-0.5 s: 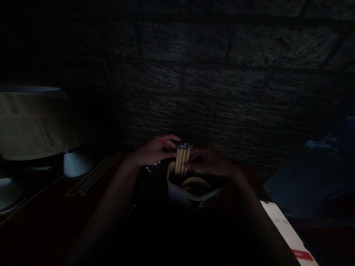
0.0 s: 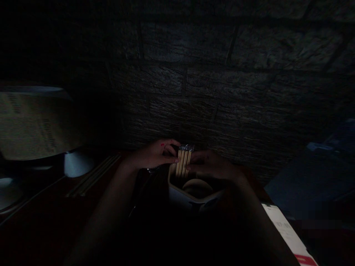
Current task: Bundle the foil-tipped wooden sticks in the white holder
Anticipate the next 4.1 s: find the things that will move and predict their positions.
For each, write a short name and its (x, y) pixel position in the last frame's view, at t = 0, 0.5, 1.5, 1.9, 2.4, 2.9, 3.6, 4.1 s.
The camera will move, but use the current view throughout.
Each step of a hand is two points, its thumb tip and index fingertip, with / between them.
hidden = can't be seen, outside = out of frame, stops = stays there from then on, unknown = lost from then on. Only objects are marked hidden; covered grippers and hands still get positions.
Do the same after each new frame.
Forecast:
left hand: (180, 161)/(183, 149) (184, 159)/(183, 149) (183, 162)/(185, 149) (184, 161)/(185, 149) (183, 161)/(184, 150) (183, 162)/(184, 151) (184, 160)/(185, 148) (187, 159)/(187, 147)
right hand: (188, 168)/(185, 168) (188, 167)/(186, 166) (185, 166)/(182, 165) (185, 167)/(181, 164) (185, 167)/(180, 165) (184, 170)/(178, 161) (184, 172)/(179, 164) (190, 165)/(189, 165)

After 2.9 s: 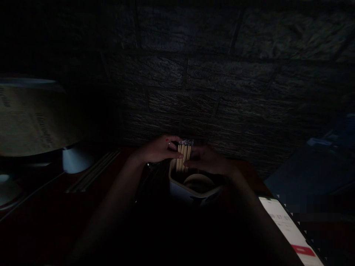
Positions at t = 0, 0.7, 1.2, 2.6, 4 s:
right hand: (185, 164)/(178, 155) (185, 166)/(179, 158) (191, 160)/(189, 159) (185, 161)/(182, 160) (184, 161)/(183, 165)

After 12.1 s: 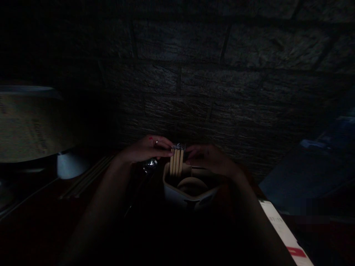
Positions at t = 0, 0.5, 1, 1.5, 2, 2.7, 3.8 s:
left hand: (174, 155)/(175, 148) (173, 151)/(173, 146) (177, 157)/(176, 156) (179, 159)/(179, 158) (182, 158)/(177, 160) (179, 156)/(179, 150) (174, 141)/(171, 137)
right hand: (187, 164)/(183, 157) (184, 161)/(180, 156) (179, 163)/(176, 161) (180, 163)/(177, 163) (180, 169)/(177, 169) (190, 164)/(187, 148) (293, 226)/(279, 211)

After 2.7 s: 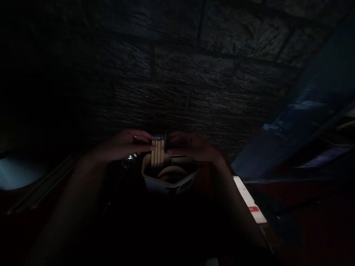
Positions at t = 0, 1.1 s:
left hand: (157, 148)/(158, 142) (150, 133)/(148, 129)
right hand: (170, 155)/(166, 139) (254, 194)/(245, 185)

